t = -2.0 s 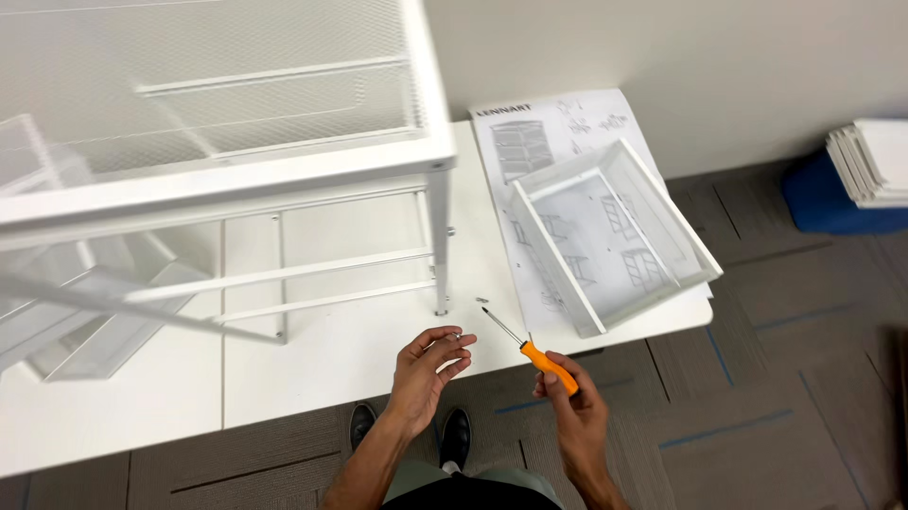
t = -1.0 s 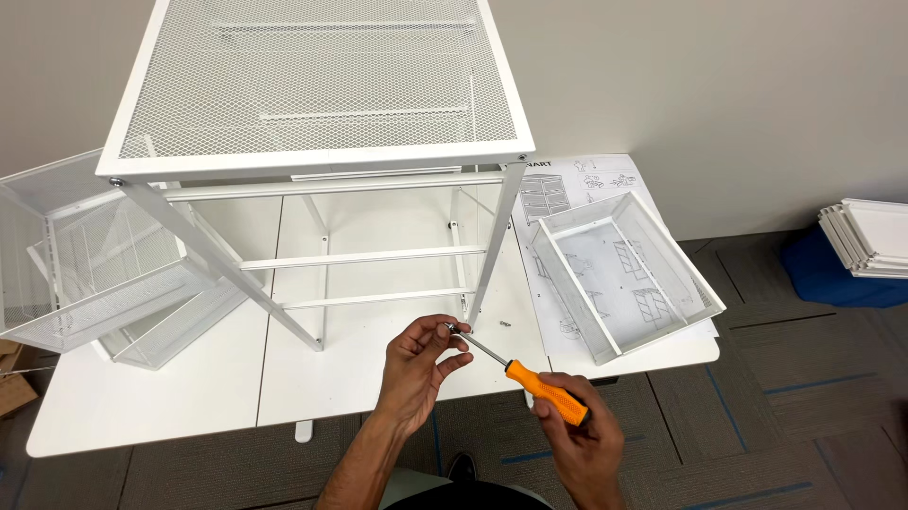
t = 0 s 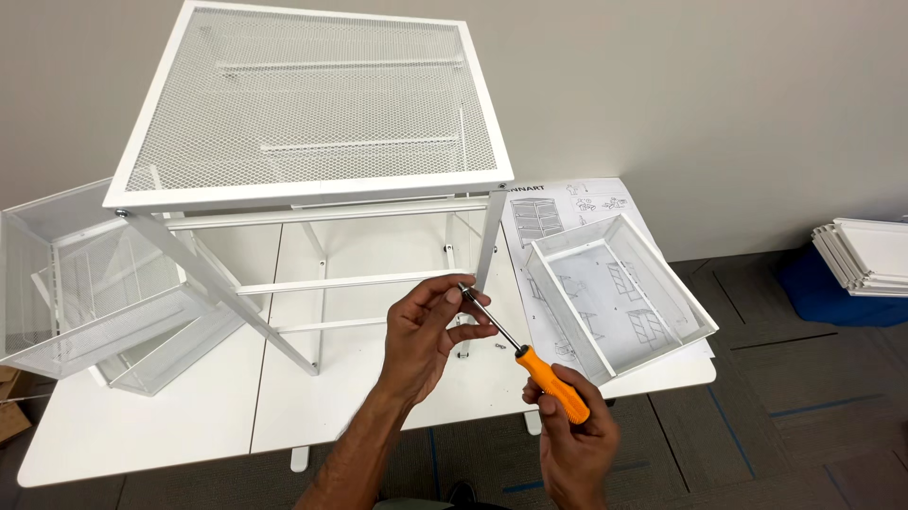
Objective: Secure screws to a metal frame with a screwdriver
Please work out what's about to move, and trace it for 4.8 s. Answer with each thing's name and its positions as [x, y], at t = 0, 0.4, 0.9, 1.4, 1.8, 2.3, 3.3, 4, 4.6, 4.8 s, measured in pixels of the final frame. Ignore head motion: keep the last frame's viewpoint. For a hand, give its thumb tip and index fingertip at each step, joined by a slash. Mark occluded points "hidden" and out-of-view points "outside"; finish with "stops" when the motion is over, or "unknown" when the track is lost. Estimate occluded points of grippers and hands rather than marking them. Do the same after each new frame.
orange-handled screwdriver: [529, 360] [535, 345] [548, 297] [540, 280] [541, 280] [548, 275] [548, 273] [546, 273] [544, 277] [535, 275]
small silver screw: [464, 289] [470, 268] [505, 194] [497, 187] stops
left hand: [456, 296]/[471, 285] [469, 275]/[483, 269] [502, 216]/[519, 212] [490, 197]/[505, 198] [494, 198]/[511, 204] [493, 194]/[506, 198] [487, 193]/[508, 202] [476, 165]/[502, 212] [487, 166]/[504, 213] [486, 166]/[502, 217]
right hand: [545, 399]/[555, 368] [546, 386]/[562, 357] [545, 339]/[576, 311] [538, 316]/[566, 291] [541, 316]/[570, 293] [550, 305]/[576, 285] [547, 297]/[572, 282] [547, 295]/[569, 281] [543, 290]/[563, 277] [531, 295]/[548, 277]

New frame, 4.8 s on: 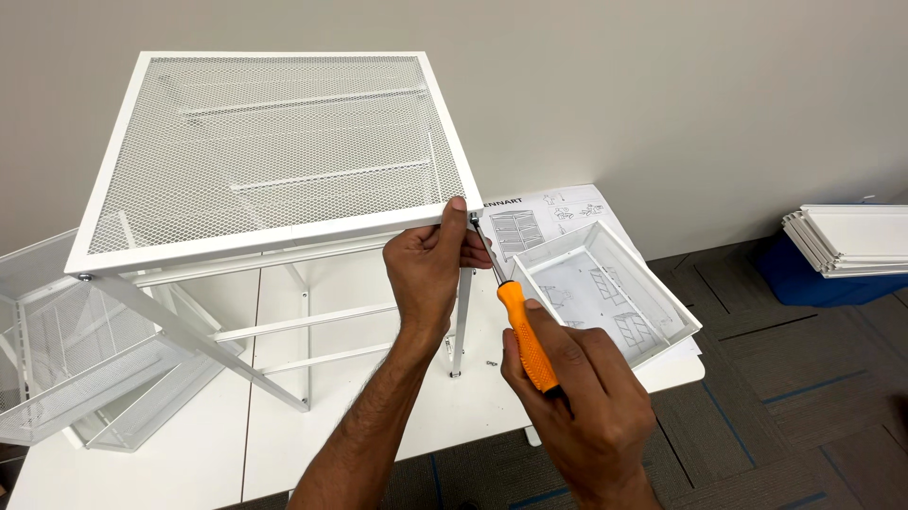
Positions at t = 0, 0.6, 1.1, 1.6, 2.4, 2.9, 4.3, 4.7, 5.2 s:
orange-handled screwdriver: [516, 307] [522, 307] [520, 302] [516, 309] [536, 298] [524, 304] [527, 305] [521, 313] [532, 307]
left hand: [460, 199]/[480, 247] [463, 199]/[483, 246] [456, 199]/[478, 254] [415, 201]/[468, 232] [419, 204]/[469, 236] [421, 204]/[473, 237] [421, 204]/[471, 253] [420, 200]/[472, 236] [420, 201]/[471, 239]
right hand: [515, 327]/[529, 310] [521, 316]/[541, 308] [505, 336]/[519, 323] [504, 343]/[531, 316] [537, 315]/[561, 316] [514, 358]/[529, 339] [531, 354]/[558, 321] [522, 347]/[561, 309] [548, 361]/[562, 328]

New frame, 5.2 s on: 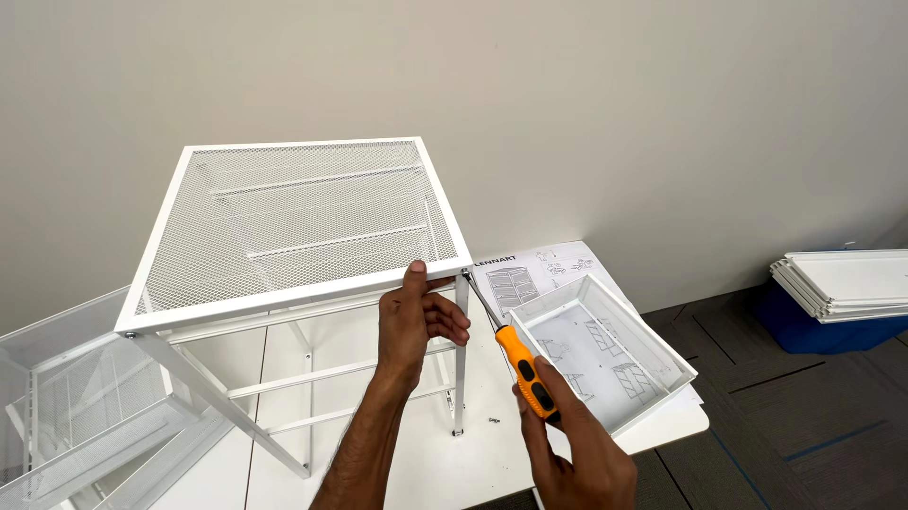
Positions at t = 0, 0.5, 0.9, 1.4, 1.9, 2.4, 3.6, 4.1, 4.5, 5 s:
left hand: [416, 261]/[462, 293] [416, 261]/[462, 294] [416, 262]/[459, 319] [416, 262]/[458, 326] [419, 262]/[446, 335] [422, 261]/[446, 333] [421, 261]/[445, 336] [419, 264]/[464, 292] stops
right hand: [533, 398]/[542, 365] [521, 399]/[526, 390] [524, 402]/[536, 371] [528, 398]/[524, 392] [506, 399]/[537, 375] [498, 400]/[509, 374] [510, 399]/[521, 353] [495, 408]/[530, 385] [508, 408]/[525, 383] [505, 406]/[516, 388]

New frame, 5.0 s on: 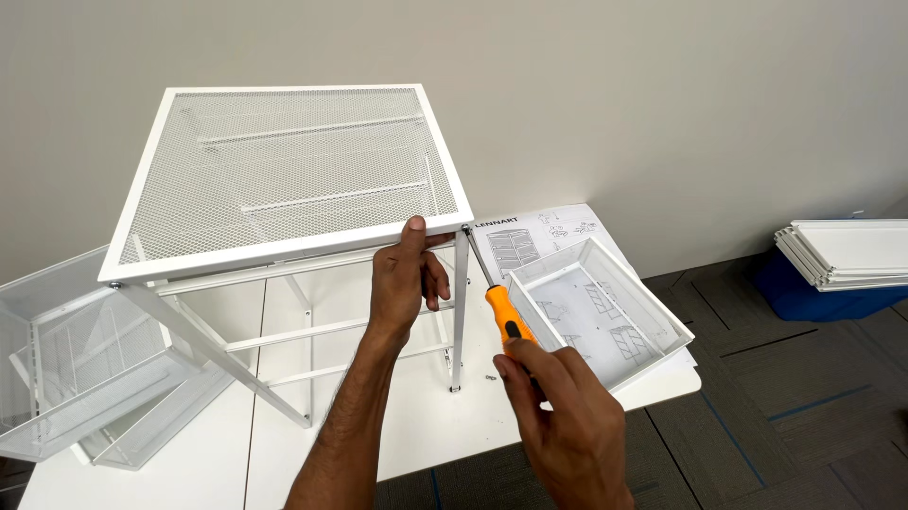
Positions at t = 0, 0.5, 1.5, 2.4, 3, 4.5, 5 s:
left hand: [415, 217]/[463, 250] [417, 218]/[463, 254] [417, 217]/[452, 283] [418, 216]/[451, 281] [419, 218]/[456, 278] stops
right hand: [504, 363]/[516, 346] [497, 374]/[516, 349] [497, 373]/[528, 342] [495, 363]/[529, 330] [489, 363]/[505, 334] [496, 345]/[509, 333] [482, 353]/[524, 327]

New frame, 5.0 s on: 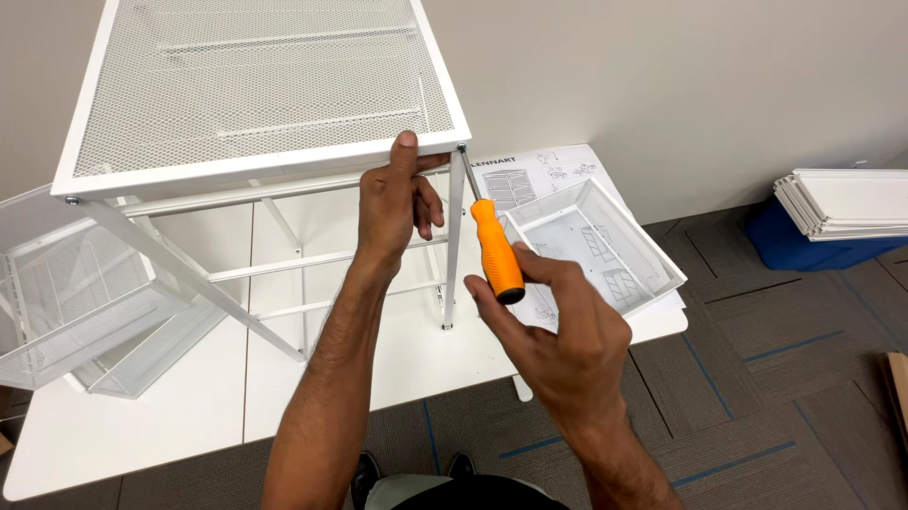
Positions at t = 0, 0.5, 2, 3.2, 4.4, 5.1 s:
orange-handled screwdriver: [490, 227] [495, 223] [491, 228] [481, 224] [558, 210] [508, 320]
left hand: [408, 133]/[450, 202] [407, 135]/[458, 185] [406, 131]/[447, 200] [409, 131]/[443, 208] [398, 139]/[450, 156] [403, 185]/[402, 172]
right hand: [474, 279]/[519, 250] [490, 274]/[505, 256] [496, 255]/[506, 252] [483, 258]/[493, 231] [568, 240]/[581, 226] [500, 335]/[513, 329]

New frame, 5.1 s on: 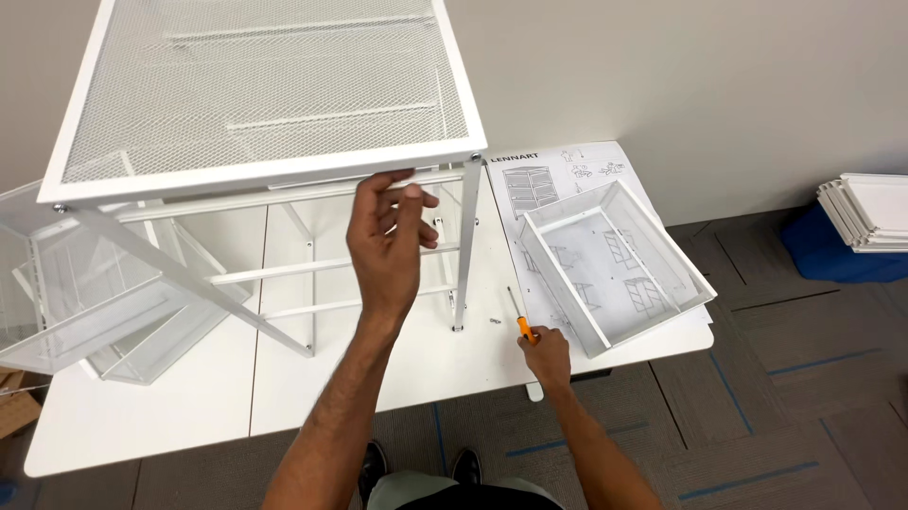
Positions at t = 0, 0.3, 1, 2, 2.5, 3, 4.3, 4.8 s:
white metal frame with mesh top: [289, 177] [289, 177] [289, 177] [340, 154] [333, 157] [319, 157] [325, 165] [298, 139]
left hand: [415, 191]/[415, 176] [402, 192]/[397, 179] [347, 225]/[329, 227] [446, 245]/[449, 227] [413, 249]/[409, 221] [104, 164]/[85, 146] [299, 247]/[317, 260] [126, 159]/[118, 158]
right hand: [514, 339]/[528, 333] [518, 330]/[531, 320] [517, 333]/[528, 309] [451, 316]/[446, 301] [511, 182]/[507, 173] [405, 328]/[419, 284] [482, 173]/[486, 172] [432, 266]/[420, 248]

